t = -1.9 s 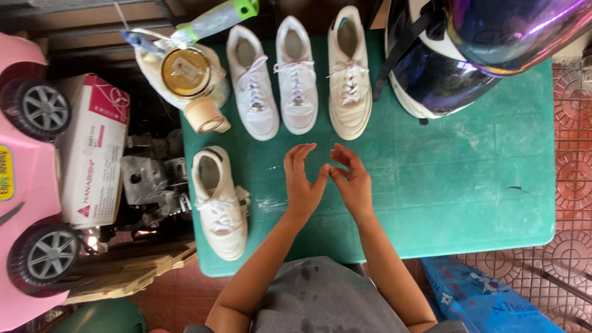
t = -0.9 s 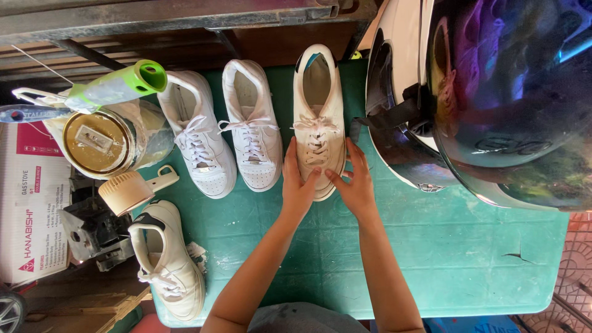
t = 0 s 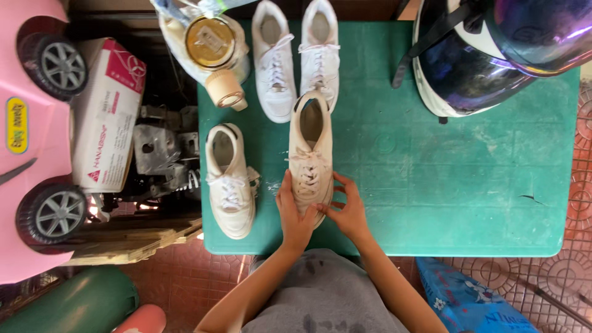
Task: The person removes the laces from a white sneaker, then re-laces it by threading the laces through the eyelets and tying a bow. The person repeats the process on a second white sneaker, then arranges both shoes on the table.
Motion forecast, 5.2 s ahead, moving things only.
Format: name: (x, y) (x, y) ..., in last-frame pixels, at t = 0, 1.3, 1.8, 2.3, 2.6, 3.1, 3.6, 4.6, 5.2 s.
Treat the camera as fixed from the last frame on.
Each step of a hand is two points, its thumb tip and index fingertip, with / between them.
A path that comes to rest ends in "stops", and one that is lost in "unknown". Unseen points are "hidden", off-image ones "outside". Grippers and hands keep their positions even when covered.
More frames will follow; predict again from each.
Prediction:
cream sneaker with black and teal heel: (311, 157) (280, 177) (280, 176) (264, 187) stops
white sneaker with white laces: (319, 54) (319, 54) (319, 54) (319, 54) (319, 54) (323, 55) (336, 89) (367, 188) (375, 190)
left hand: (314, 205)/(288, 174) (256, 219)/(227, 192) (254, 215)/(228, 196) (314, 174)/(300, 151) (330, 128)/(311, 103) (324, 92)/(301, 75) (331, 130)/(312, 104) (359, 221)/(343, 193) (371, 217)/(350, 196)
right hand: (316, 205)/(335, 173) (274, 236)/(299, 187) (272, 232)/(299, 186) (315, 188)/(335, 158) (332, 144)/(350, 113) (333, 97)/(347, 74) (339, 133)/(354, 106) (364, 224)/(383, 200) (381, 221)/(395, 194)

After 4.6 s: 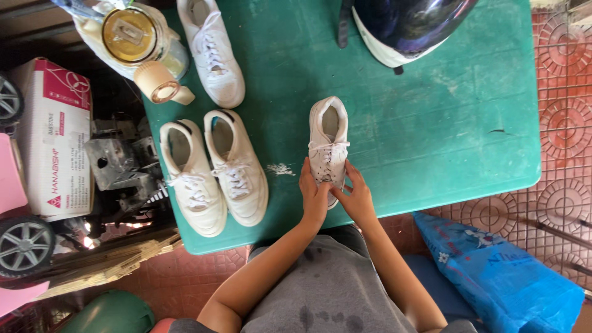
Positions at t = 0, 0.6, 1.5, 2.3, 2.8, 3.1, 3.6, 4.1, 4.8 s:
white sneaker with white laces: (327, 150) (337, 152) (335, 156) (335, 156) (335, 156) (335, 156) (335, 156) (331, 159) (308, 162)
white sneaker with metal lace tag: (211, 50) (211, 50) (211, 50) (200, 64) (240, 98) (269, 153) (278, 173) (274, 168) (265, 168)
left hand: (327, 185)/(307, 161) (340, 180)/(317, 164) (215, 120)/(190, 96) (220, 94)/(195, 81) (251, 140)/(232, 120) (278, 194)/(258, 170) (289, 207)/(264, 186) (298, 200)/(257, 173) (281, 197)/(245, 175)
right hand: (332, 187)/(347, 159) (349, 182)/(359, 152) (222, 119)/(218, 87) (215, 83)/(220, 52) (250, 128)/(264, 98) (276, 184)/(291, 153) (288, 204)/(299, 172) (323, 192)/(355, 157) (299, 198)/(334, 157)

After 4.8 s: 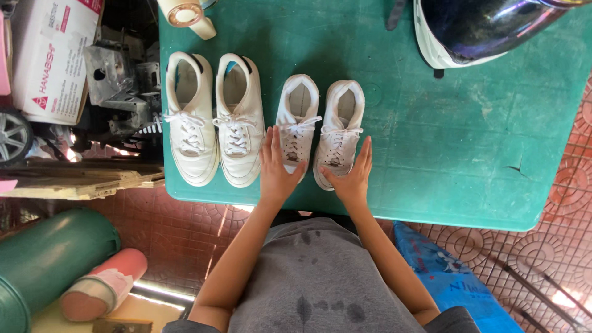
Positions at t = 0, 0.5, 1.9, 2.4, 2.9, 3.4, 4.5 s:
cream sneaker with black heel tab: (191, 120) (188, 112) (177, 131) stops
cream sneaker with black and teal heel: (239, 121) (233, 121) (197, 160) stops
left hand: (303, 162)/(275, 128) (212, 152)/(157, 125) (208, 136)/(222, 112) (211, 126)/(235, 105) (235, 135)/(234, 105) (259, 151)/(250, 119) (202, 121)/(227, 100)
right hand: (320, 169)/(370, 136) (238, 192)/(237, 153) (317, 153)/(295, 116) (348, 146)/(318, 118) (288, 158)/(305, 119) (271, 156)/(289, 121) (311, 145)/(313, 117)

